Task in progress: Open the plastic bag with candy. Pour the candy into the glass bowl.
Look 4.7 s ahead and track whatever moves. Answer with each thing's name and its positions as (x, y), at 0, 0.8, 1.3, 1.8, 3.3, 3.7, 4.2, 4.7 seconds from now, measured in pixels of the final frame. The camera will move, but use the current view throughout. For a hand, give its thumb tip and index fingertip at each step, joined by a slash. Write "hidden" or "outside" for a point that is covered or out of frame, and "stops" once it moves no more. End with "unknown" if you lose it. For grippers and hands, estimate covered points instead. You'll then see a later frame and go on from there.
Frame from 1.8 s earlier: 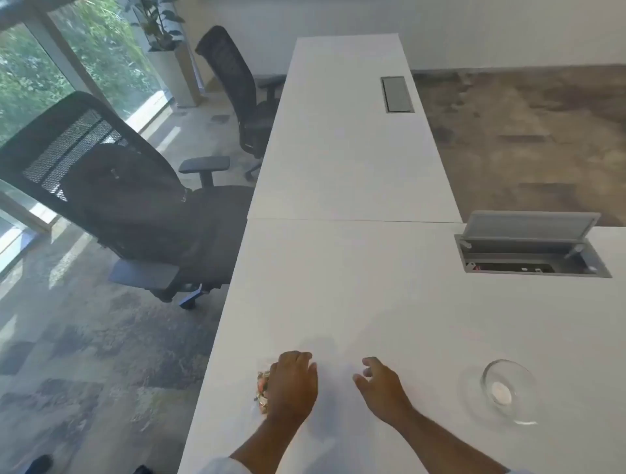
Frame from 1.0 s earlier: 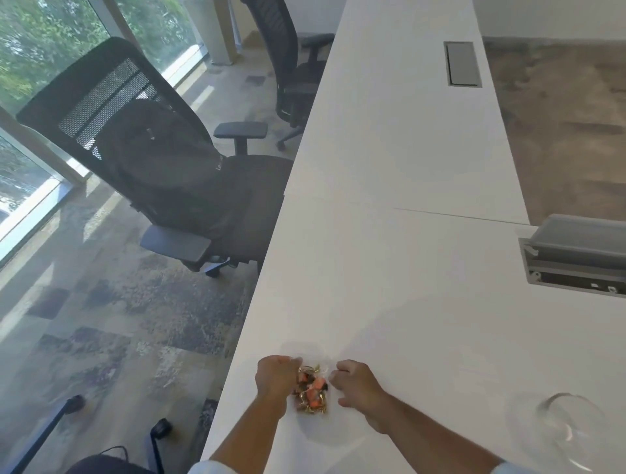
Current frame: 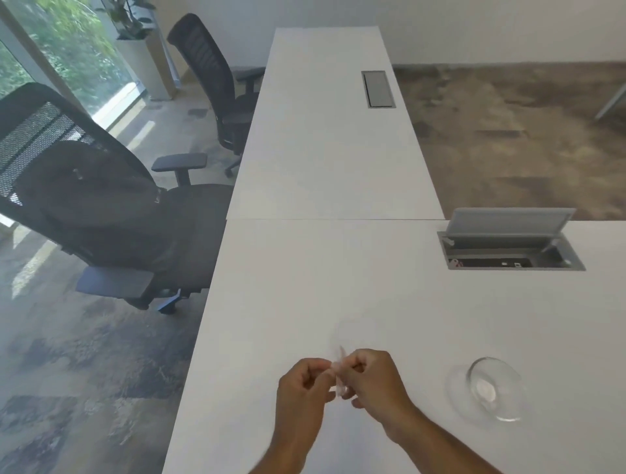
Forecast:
small clear plastic bag: (339, 373) (348, 395) (349, 395) (351, 380) (487, 422) (521, 425) (537, 423) (551, 425)
orange and dark wrapped candies: hidden (346, 402) (346, 387) (345, 378) (457, 415) (482, 414) (490, 400) (491, 388)
left hand: (329, 374)/(335, 374) (329, 375)/(333, 384) (328, 370)/(323, 384) (324, 361)/(330, 374) (457, 421)/(474, 417) (482, 419)/(502, 419) (502, 421)/(515, 422) (512, 423)/(523, 416)
right hand: (334, 364)/(339, 379) (353, 374)/(356, 392) (364, 367)/(371, 386) (367, 362)/(368, 373) (467, 434)/(466, 421) (502, 437)/(496, 424) (510, 435)/(506, 423) (524, 436)/(514, 423)

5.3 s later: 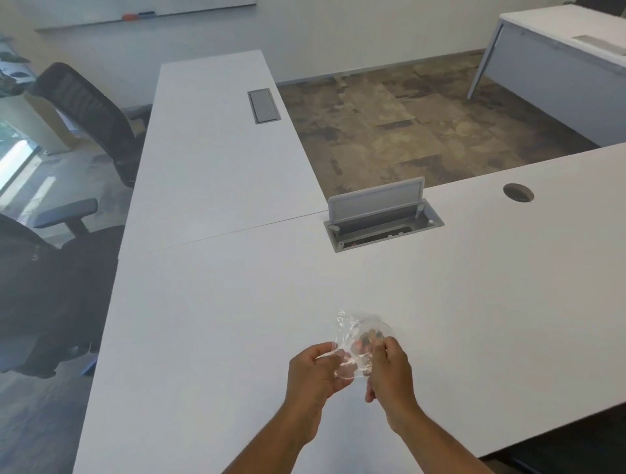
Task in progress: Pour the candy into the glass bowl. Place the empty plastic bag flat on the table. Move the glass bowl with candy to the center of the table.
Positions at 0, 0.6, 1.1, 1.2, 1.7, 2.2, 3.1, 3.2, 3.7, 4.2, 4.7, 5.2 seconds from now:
small clear plastic bag: (357, 345) (282, 350) (198, 421) (180, 429) (155, 434) (147, 429) stops
orange and dark wrapped candies: (368, 343) (368, 343) (368, 343) (368, 343) (368, 343) (368, 343) (368, 343) (368, 343) (368, 343) (371, 346) (320, 330) (246, 334)
small clear glass bowl: (372, 338) (372, 338) (372, 338) (372, 338) (372, 338) (372, 338) (372, 338) (372, 338) (372, 338) (373, 343) (320, 328) (244, 332)
left hand: (339, 351)/(339, 347) (251, 344)/(261, 362) (163, 398)/(175, 406) (146, 410)/(157, 415) (129, 428)/(118, 425) (168, 453)/(165, 407) (214, 415)/(209, 397) (234, 394)/(229, 381) (326, 344)/(320, 347) (354, 349)/(366, 349) (303, 337)/(314, 330) (227, 345)/(237, 334)
right hand: (383, 345)/(368, 354) (306, 350)/(307, 372) (279, 380)/(275, 393) (273, 389)/(268, 395) (280, 418)/(290, 381) (279, 418)/(288, 381) (297, 384)/(300, 360) (313, 370)/(316, 349) (394, 347)/(394, 344) (389, 355)/(379, 351) (338, 337)/(327, 329) (260, 340)/(246, 332)

